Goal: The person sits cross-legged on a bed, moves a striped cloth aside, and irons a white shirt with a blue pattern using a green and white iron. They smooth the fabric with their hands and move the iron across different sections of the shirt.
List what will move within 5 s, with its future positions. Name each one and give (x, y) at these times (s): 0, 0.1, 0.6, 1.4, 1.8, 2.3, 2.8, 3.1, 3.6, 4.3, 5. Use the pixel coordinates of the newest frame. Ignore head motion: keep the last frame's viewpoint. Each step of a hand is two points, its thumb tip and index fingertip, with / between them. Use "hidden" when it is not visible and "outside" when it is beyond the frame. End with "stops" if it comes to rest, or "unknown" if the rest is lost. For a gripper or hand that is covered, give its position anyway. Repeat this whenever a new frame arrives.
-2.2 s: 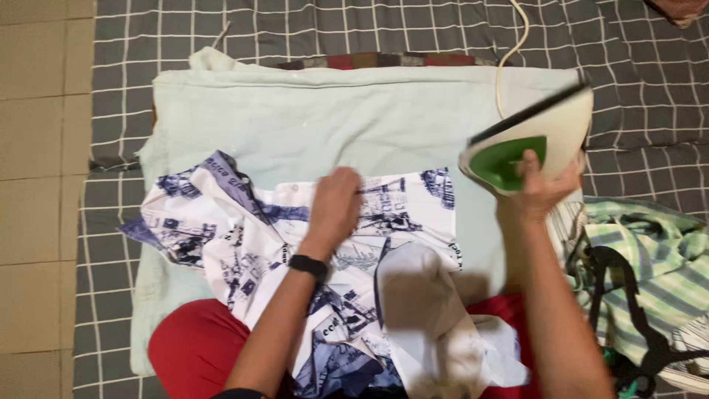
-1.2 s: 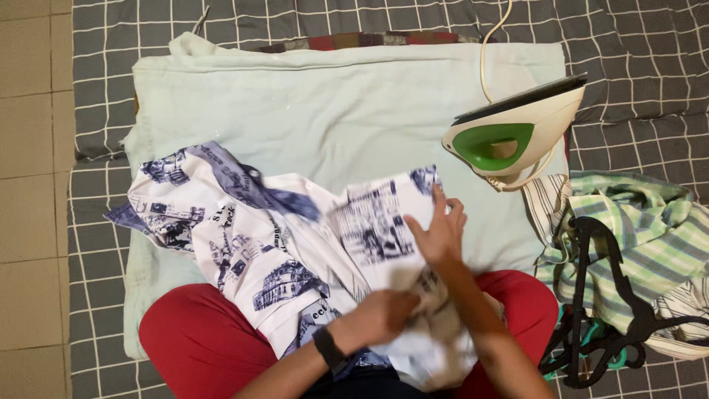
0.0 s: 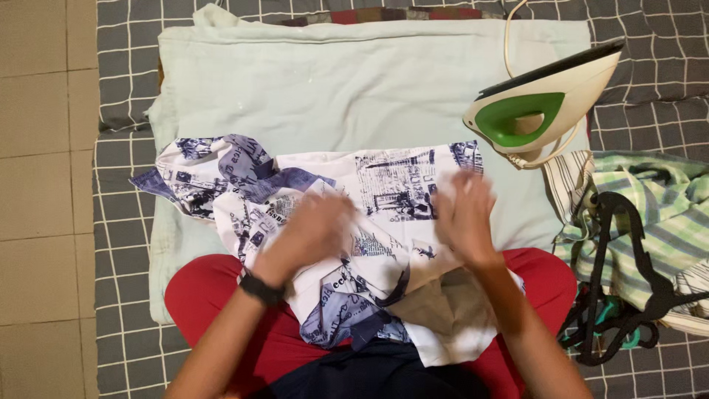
green and white iron: (541, 106) (541, 106) (541, 106) (541, 106) (541, 106) (541, 106) (541, 106) (546, 113) (428, 197) (418, 194) (442, 190)
left hand: (337, 234)/(347, 209) (347, 280)/(366, 245) (353, 301)/(341, 298) (339, 151)/(331, 141) (385, 239)/(382, 188) (378, 207)/(363, 173) (423, 271)/(450, 243) (468, 265)/(471, 222) (468, 300)/(464, 258) (342, 173)/(325, 161) (331, 152)/(322, 154)
right hand: (434, 203)/(446, 184) (414, 260)/(425, 226) (440, 325)/(428, 298) (461, 151)/(462, 128) (394, 210)/(401, 182) (463, 200)/(474, 177) (519, 188)/(536, 179) (524, 132)/(557, 111) (423, 210)/(404, 177) (395, 215)/(393, 185) (421, 209)/(420, 178)

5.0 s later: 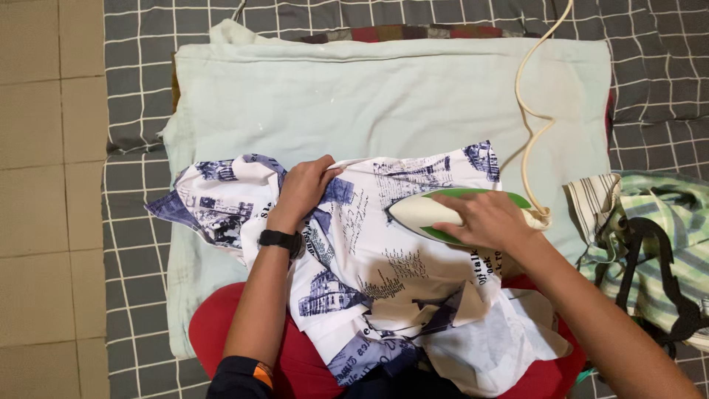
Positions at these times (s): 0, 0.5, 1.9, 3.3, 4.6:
green and white iron: (463, 215) (427, 212) (488, 218) (427, 213) (484, 213)
left hand: (340, 168)/(330, 169) (387, 226)/(393, 184) (364, 227)/(386, 173) (332, 158)/(341, 139) (334, 156)/(342, 138)
right hand: (434, 228)/(431, 196) (388, 229)/(387, 197) (460, 229)/(460, 198) (398, 228)/(400, 195) (455, 225)/(452, 192)

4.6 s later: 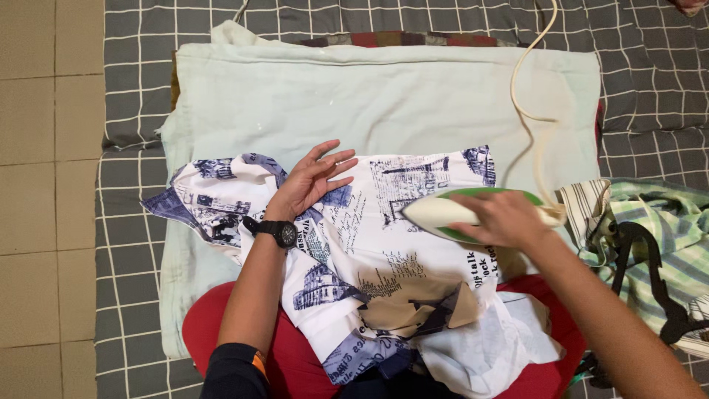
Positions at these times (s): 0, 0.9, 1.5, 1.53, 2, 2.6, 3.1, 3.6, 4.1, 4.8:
green and white iron: (476, 215) (470, 216) (477, 222) (476, 220) (475, 209) (474, 196) (480, 207) (482, 221) (471, 190) (463, 186)
left hand: (330, 159)/(338, 142) (397, 230)/(393, 180) (402, 239)/(393, 179) (402, 239)/(394, 180) (405, 245)/(416, 210) (403, 242)/(415, 209) (400, 239)/(410, 205) stops
right hand: (449, 227)/(446, 195) (458, 189)/(480, 170) (477, 196)/(489, 171) (478, 194)/(490, 170) (476, 180)/(485, 158) (478, 165)/(488, 146) (483, 182)/(490, 162) (479, 195)/(484, 169) (466, 171)/(475, 143) (459, 170)/(464, 140)

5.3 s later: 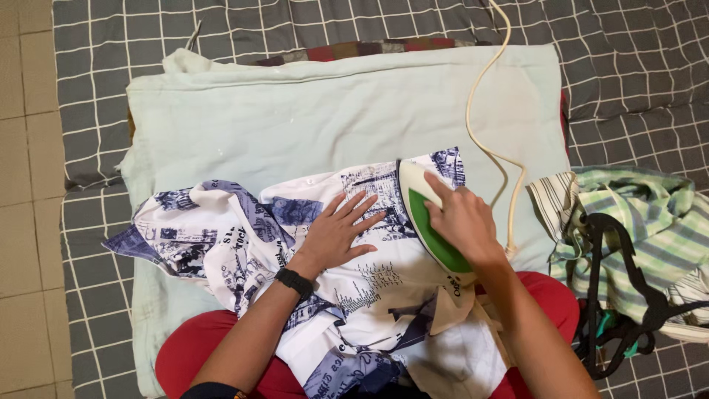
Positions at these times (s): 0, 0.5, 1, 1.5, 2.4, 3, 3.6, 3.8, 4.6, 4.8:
green and white iron: (439, 218) (436, 226) (421, 196) (426, 217) (419, 196) (422, 208) (431, 230) (414, 204) (410, 211) (435, 222)
right hand: (429, 204)/(428, 172) (427, 210)/(424, 177) (414, 178)/(415, 147) (417, 199)/(421, 166) (410, 180)/(410, 148) (413, 194)/(413, 161) (419, 218)/(414, 185) (404, 191)/(402, 159) (400, 198)/(394, 167) (420, 212)/(409, 181)

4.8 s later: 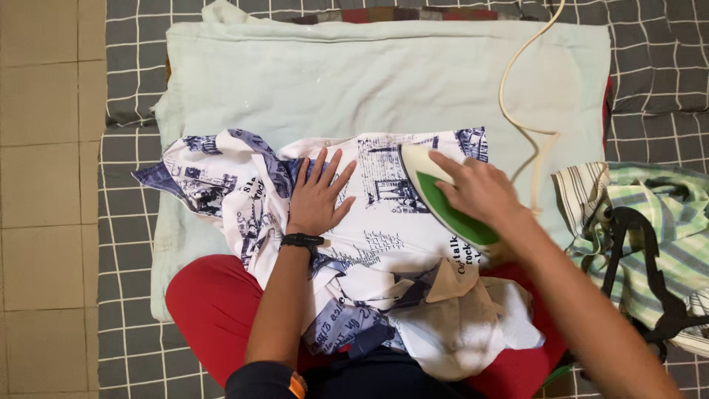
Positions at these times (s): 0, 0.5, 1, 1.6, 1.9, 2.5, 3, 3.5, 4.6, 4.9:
green and white iron: (452, 196) (417, 194) (457, 199) (408, 197) (461, 195) (400, 194) (447, 199) (402, 196) (416, 198) (430, 198)
left hand: (354, 198)/(355, 162) (358, 223)/(357, 166) (356, 225)/(356, 166) (356, 225)/(357, 166) (357, 225)/(357, 166) (356, 227)/(356, 165) (352, 228)/(354, 166) (340, 227)/(342, 166) stops
right hand: (438, 184)/(431, 152) (397, 215)/(374, 190) (435, 213)/(412, 185) (389, 216)/(366, 192) (439, 212)/(419, 186) (371, 217)/(355, 192) (419, 215)/(406, 187) (375, 215)/(360, 190) (388, 215)/(373, 186) (398, 211)/(389, 182)

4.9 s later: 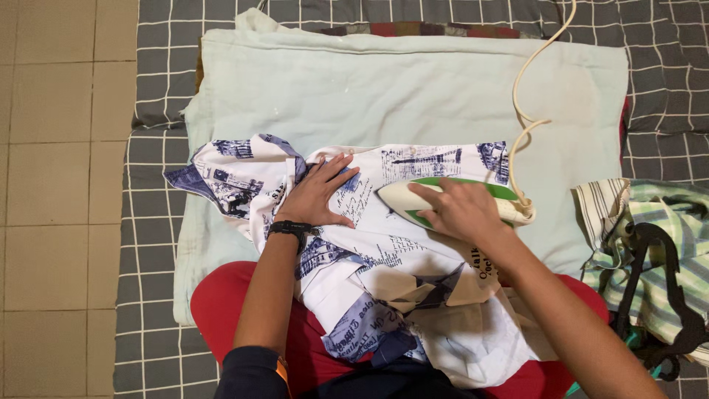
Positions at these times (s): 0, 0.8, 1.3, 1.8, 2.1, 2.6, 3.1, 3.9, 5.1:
green and white iron: (450, 204) (469, 208) (443, 204) (442, 208) (491, 217) (433, 203) (437, 203) (411, 184) (405, 177)
left hand: (352, 230)/(359, 167) (349, 230)/(357, 168) (350, 229)/(356, 167) (349, 229)/(356, 167) (349, 228)/(355, 166) (349, 228)/(355, 166) (350, 226)/(355, 163) (339, 157)/(322, 139) (317, 141)/(313, 128)
right hand: (418, 215)/(410, 186) (438, 218)/(431, 190) (415, 223)/(401, 198) (412, 220)/(404, 192) (460, 226)/(452, 198) (405, 221)/(391, 195) (407, 217)/(398, 187) (380, 175)/(386, 141) (377, 154)/(389, 124)

